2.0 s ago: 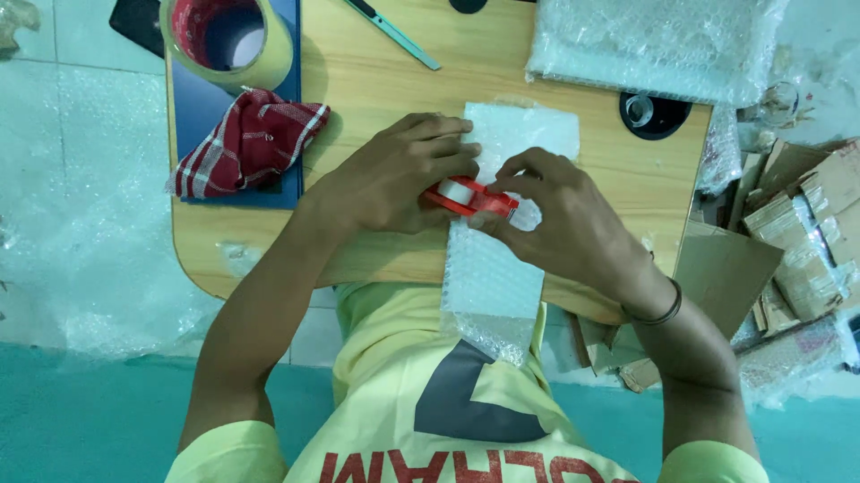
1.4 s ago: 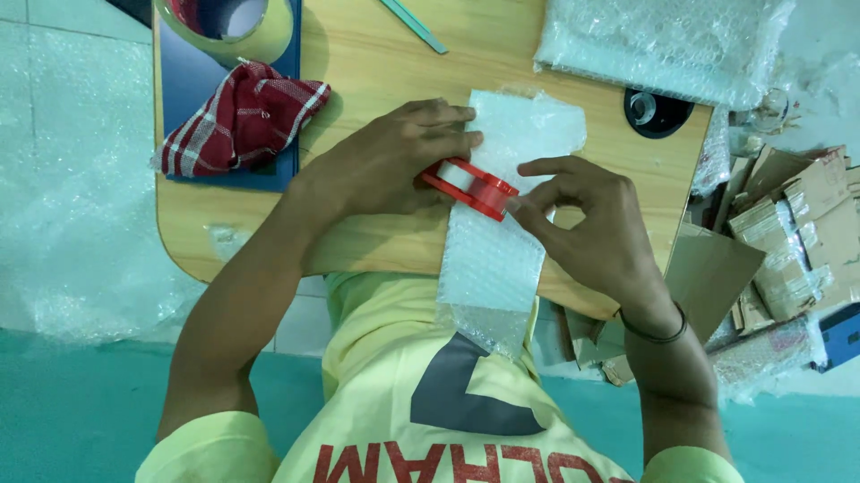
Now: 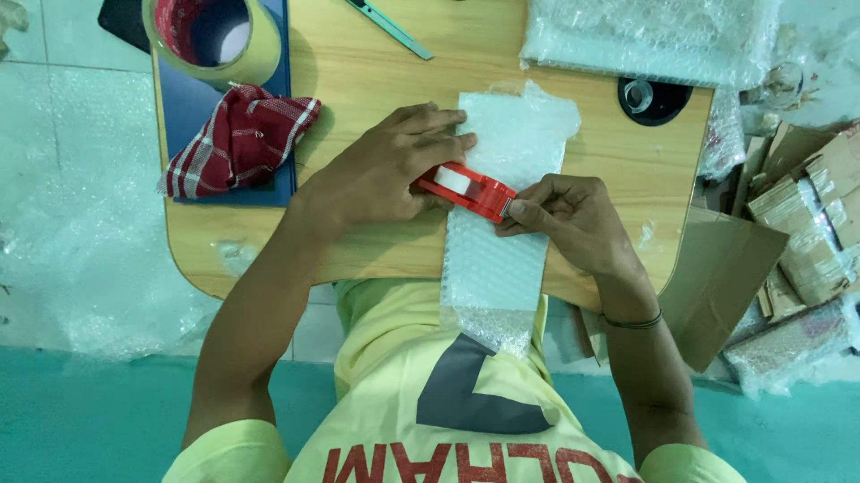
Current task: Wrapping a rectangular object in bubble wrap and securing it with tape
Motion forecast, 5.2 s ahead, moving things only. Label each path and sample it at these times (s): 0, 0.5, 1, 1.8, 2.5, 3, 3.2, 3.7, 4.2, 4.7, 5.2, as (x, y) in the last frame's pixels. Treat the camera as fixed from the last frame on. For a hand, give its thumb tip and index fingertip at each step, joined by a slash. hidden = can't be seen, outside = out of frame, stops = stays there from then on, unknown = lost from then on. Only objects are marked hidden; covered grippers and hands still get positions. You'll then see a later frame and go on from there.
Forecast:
red tape dispenser: (466, 189) (469, 191) (466, 191) (459, 195) (378, 107) (405, 92) stops
left hand: (448, 211)/(448, 164) (452, 213)/(454, 164) (453, 211)/(452, 166) (427, 206)/(452, 167) (372, 147)/(355, 83) (508, 131)/(505, 126) (516, 136)/(508, 131) (470, 155)/(463, 153) (484, 246)/(461, 174) (478, 247)/(468, 179) (475, 257)/(468, 181)
right hand: (517, 203)/(523, 214) (514, 206)/(520, 212) (512, 202)/(515, 207) (509, 150)/(520, 83) (500, 170)/(524, 115) (506, 175)/(517, 125) (498, 178)/(515, 116) (474, 195)/(477, 150) (477, 204)/(475, 163) (478, 201)/(477, 162) (477, 206)/(479, 151)

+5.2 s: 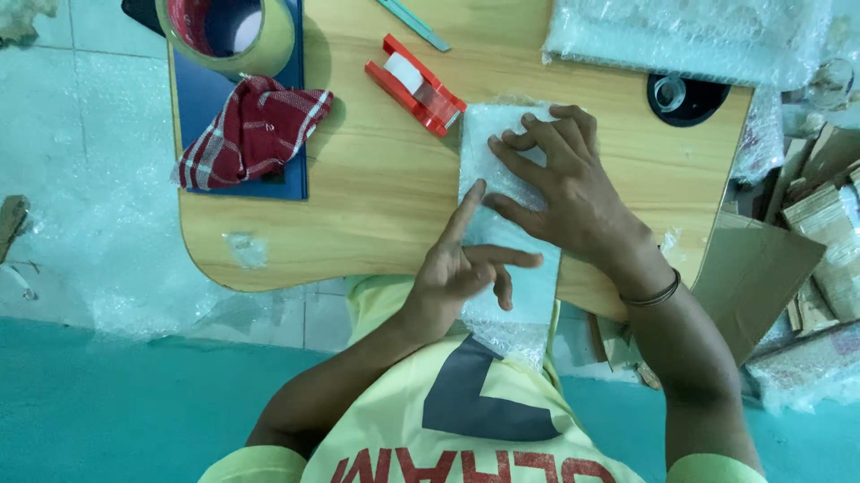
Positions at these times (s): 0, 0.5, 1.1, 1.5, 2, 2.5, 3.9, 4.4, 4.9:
bubble-wrapped white rectangular object: (512, 228) (515, 240) (507, 246) (511, 246) (510, 241) (515, 235) stops
left hand: (481, 263)/(479, 181) (502, 277)/(482, 181) (495, 284)/(484, 184) (496, 281)/(483, 183) (504, 290)/(488, 187) (512, 286)/(498, 178) (506, 249)/(496, 170) (503, 253)/(492, 172) (485, 242)/(488, 185)
right hand: (488, 206)/(491, 150) (484, 207)/(496, 146) (490, 218)/(486, 170) (490, 217)/(483, 168) (494, 215)/(490, 157) (489, 201)/(492, 153) (485, 203)/(494, 153) (485, 200)/(488, 152) (482, 199)/(485, 167)

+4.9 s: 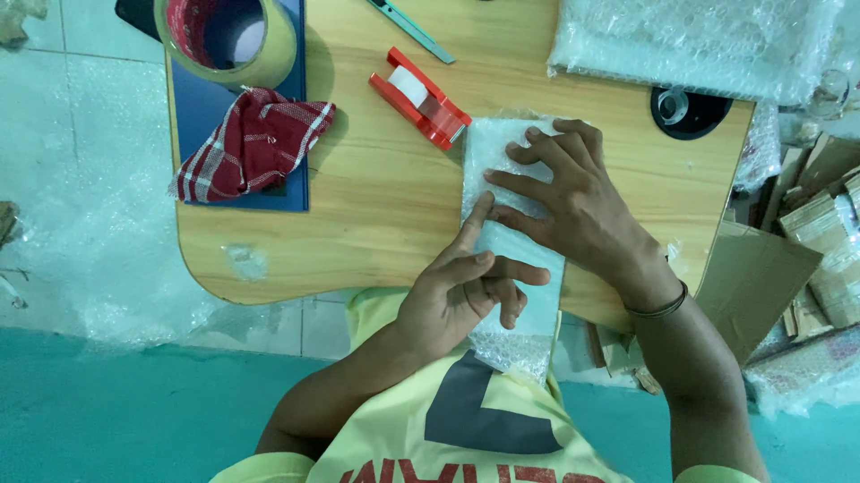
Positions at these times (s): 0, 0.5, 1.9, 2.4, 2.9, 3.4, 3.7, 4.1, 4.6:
red tape dispenser: (421, 99) (421, 99) (421, 99) (447, 104) (503, 130) (490, 124) (493, 132) (485, 131) (492, 137)
left hand: (488, 255)/(491, 194) (473, 216)/(490, 182) (456, 182)/(465, 133) (409, 106)/(456, 39) (485, 139)/(563, 96) (449, 134)/(509, 64) (477, 160)/(499, 74) (478, 163)/(488, 70) (461, 154)/(489, 68)
right hand: (485, 208)/(488, 176) (486, 217)/(491, 180) (509, 222)/(533, 154) (556, 196)/(573, 143) (520, 163)/(545, 126) (559, 163)/(581, 173) (562, 171)/(591, 182) (560, 176)/(586, 183) (557, 176)/(582, 180)

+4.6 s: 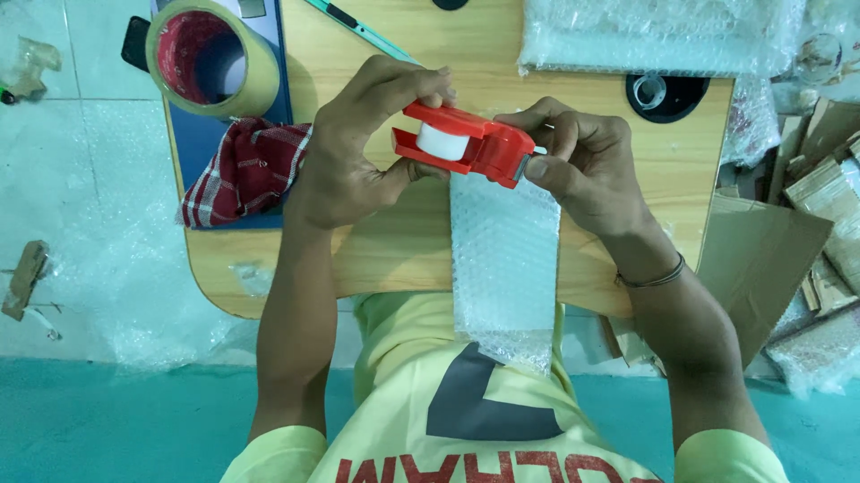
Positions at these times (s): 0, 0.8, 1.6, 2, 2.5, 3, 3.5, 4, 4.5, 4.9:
red tape dispenser: (464, 144) (472, 139) (398, 144) (405, 152) stops
left hand: (437, 162)/(444, 81) (469, 168)/(462, 89) (380, 165)/(388, 94) (566, 206)/(589, 200) (507, 102)/(503, 94) (557, 151)/(557, 147) (559, 178)/(570, 173) (550, 185)/(562, 182) (542, 213)/(551, 193) (546, 216)/(565, 185)
right hand: (533, 174)/(557, 175) (564, 142)/(600, 151) (601, 169)/(583, 175) (608, 173)/(544, 174) (580, 170)/(608, 117) (541, 206)/(546, 179) (537, 224)/(548, 194) (558, 228)/(564, 208) (562, 224)/(549, 168) (553, 219)/(546, 173)

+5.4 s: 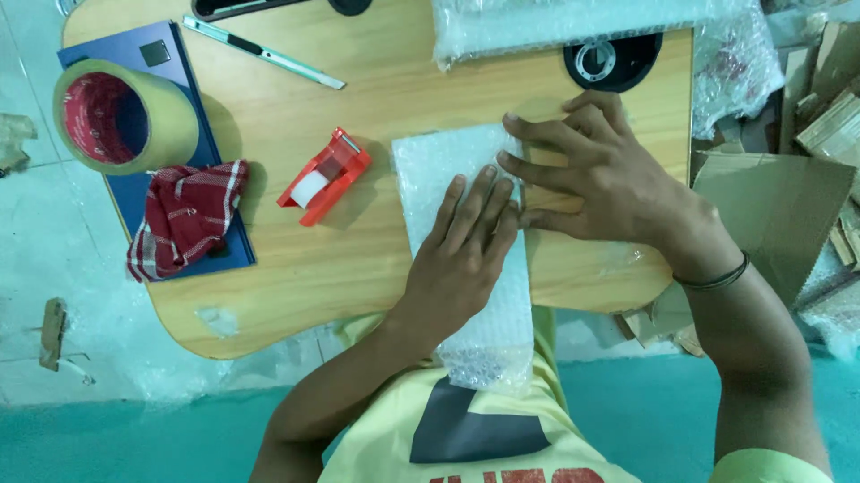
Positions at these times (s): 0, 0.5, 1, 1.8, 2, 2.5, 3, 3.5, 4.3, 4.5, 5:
bubble-wrapped white rectangular object: (468, 255) (462, 255) (465, 256) (509, 221) (519, 202) (543, 210) (514, 199) (517, 199) (496, 192) (466, 205) (467, 194)
left hand: (501, 236)/(507, 200) (496, 267)/(500, 237) (492, 253)/(502, 233) (432, 349)/(415, 322) (438, 351)/(399, 277) (480, 293)/(399, 192) (409, 225)/(348, 164) (402, 230)/(334, 174) (406, 224)/(370, 149) (401, 200)/(409, 183) (417, 145)/(416, 167)
right hand: (522, 219)/(503, 159) (516, 220)/(502, 162) (517, 227)/(501, 165) (563, 169)/(579, 90) (599, 174)/(647, 92) (640, 228)/(683, 173) (619, 226)/(670, 191) (625, 239)/(707, 156) (469, 141)/(474, 123) (490, 162)/(482, 136) (497, 144)/(504, 146)

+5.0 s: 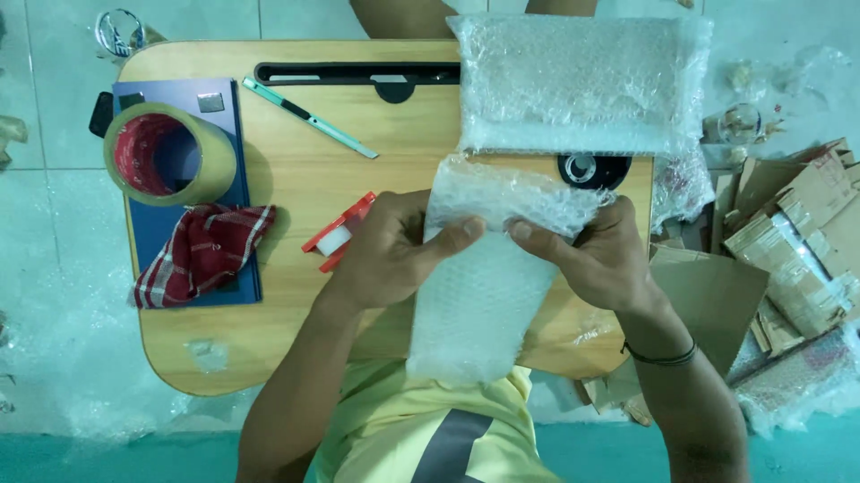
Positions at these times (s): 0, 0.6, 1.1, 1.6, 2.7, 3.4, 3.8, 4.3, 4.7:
red tape dispenser: (341, 231) (341, 231) (341, 231) (341, 231) (341, 231) (341, 231) (341, 231) (360, 218) (452, 270)
bubble-wrapped white rectangular object: (490, 268) (487, 288) (483, 291) (485, 305) (485, 329) (480, 291) (476, 290) (479, 296) (477, 302)
left hand: (470, 231)/(463, 248) (452, 222)/(492, 219) (440, 252)/(486, 227) (440, 270)/(473, 243) (479, 334)/(464, 266) (471, 282)/(451, 221) (444, 296)/(433, 244) (356, 253)/(316, 215) (430, 291)/(440, 238)
right hand: (521, 230)/(524, 231) (533, 223)/(517, 225) (567, 258)/(528, 231) (536, 255)/(506, 244) (511, 301)/(496, 269) (498, 254)/(489, 228) (499, 256)/(456, 222) (495, 263)/(450, 234) (508, 274)/(512, 266)

